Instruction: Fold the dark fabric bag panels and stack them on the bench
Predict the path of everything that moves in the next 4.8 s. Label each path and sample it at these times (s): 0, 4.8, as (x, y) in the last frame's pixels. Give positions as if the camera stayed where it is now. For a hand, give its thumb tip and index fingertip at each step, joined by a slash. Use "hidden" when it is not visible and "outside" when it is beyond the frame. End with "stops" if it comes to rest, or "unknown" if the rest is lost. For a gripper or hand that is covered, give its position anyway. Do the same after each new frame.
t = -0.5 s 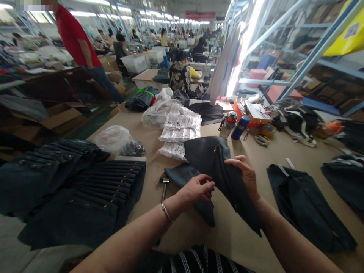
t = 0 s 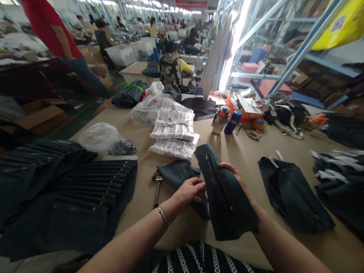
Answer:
dark fabric bag panel with zipper: (223, 196) (178, 197)
left hand: (208, 184)/(205, 185) outside

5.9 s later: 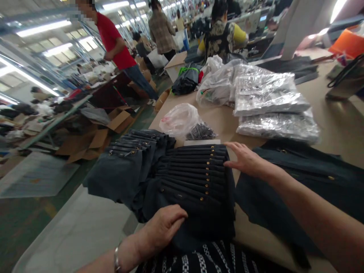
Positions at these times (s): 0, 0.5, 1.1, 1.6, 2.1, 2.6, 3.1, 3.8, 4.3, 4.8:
dark fabric bag panel with zipper: (310, 190) (310, 190) (310, 190) (286, 193) (215, 214) (180, 213) (190, 209) (193, 202) (193, 202) hidden
dark fabric bag panel with zipper: hidden hidden hidden hidden (299, 196) (299, 196) (299, 196) (295, 180) (213, 227) (187, 213)
left hand: (182, 223)/(187, 227) (194, 220)/(203, 206) (200, 195)/(207, 183) (200, 194)/(207, 183) (176, 227)/(183, 214) (174, 180)/(173, 180) (190, 188)/(198, 184) (188, 193)/(200, 185) (181, 239)/(194, 230) (182, 186)/(180, 185)
right hand: (228, 166)/(226, 148) (216, 152)/(219, 148) (219, 140)/(223, 131) (296, 172)/(290, 165) (269, 223)/(269, 216) (214, 188)/(219, 193) (216, 183)/(219, 185) (326, 164)/(325, 162) (245, 260)/(242, 261) (213, 200)/(218, 205)

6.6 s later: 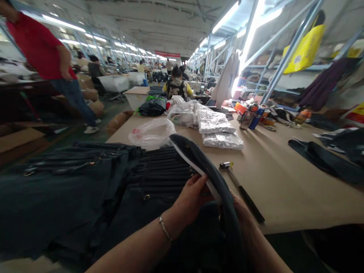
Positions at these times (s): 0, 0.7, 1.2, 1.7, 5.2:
dark fabric bag panel with white edge: (216, 186) (200, 201) (195, 216) (166, 217) (163, 207)
left hand: (208, 175)/(211, 176) (202, 211)/(199, 191) (188, 194)/(190, 187) (179, 178)/(184, 183) (170, 129)/(169, 133)

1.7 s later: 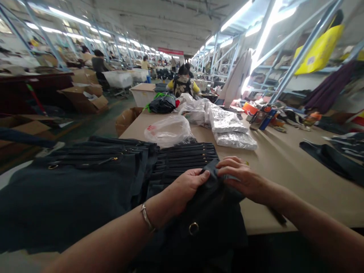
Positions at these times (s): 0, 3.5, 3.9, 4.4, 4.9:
dark fabric bag panel with white edge: (208, 212) (184, 204) stops
bunch of dark zipper pulls with metal clasps: hidden (179, 130) (193, 134) (192, 142) (195, 143)
left hand: (216, 174)/(217, 179) (186, 126)/(185, 129) (199, 138)/(197, 142) (199, 133)/(200, 137) (200, 140)/(201, 141)
right hand: (222, 179)/(216, 178) (211, 173)/(211, 176) (196, 133)/(193, 134) (202, 133)/(201, 135) (202, 138)/(200, 140)

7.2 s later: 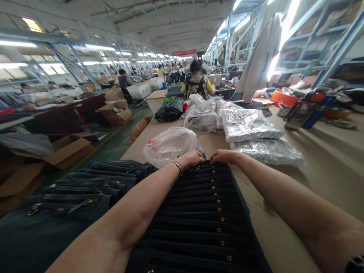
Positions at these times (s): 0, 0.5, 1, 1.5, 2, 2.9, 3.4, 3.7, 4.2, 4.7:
right hand: (214, 163)/(208, 163) (219, 163)/(213, 164) (213, 165)/(211, 162) (217, 166)/(210, 167) (216, 165)/(209, 164) (214, 164)/(208, 164) (214, 162)/(210, 162) (202, 158)/(202, 160) (209, 157)/(211, 159) (217, 166)/(214, 166)

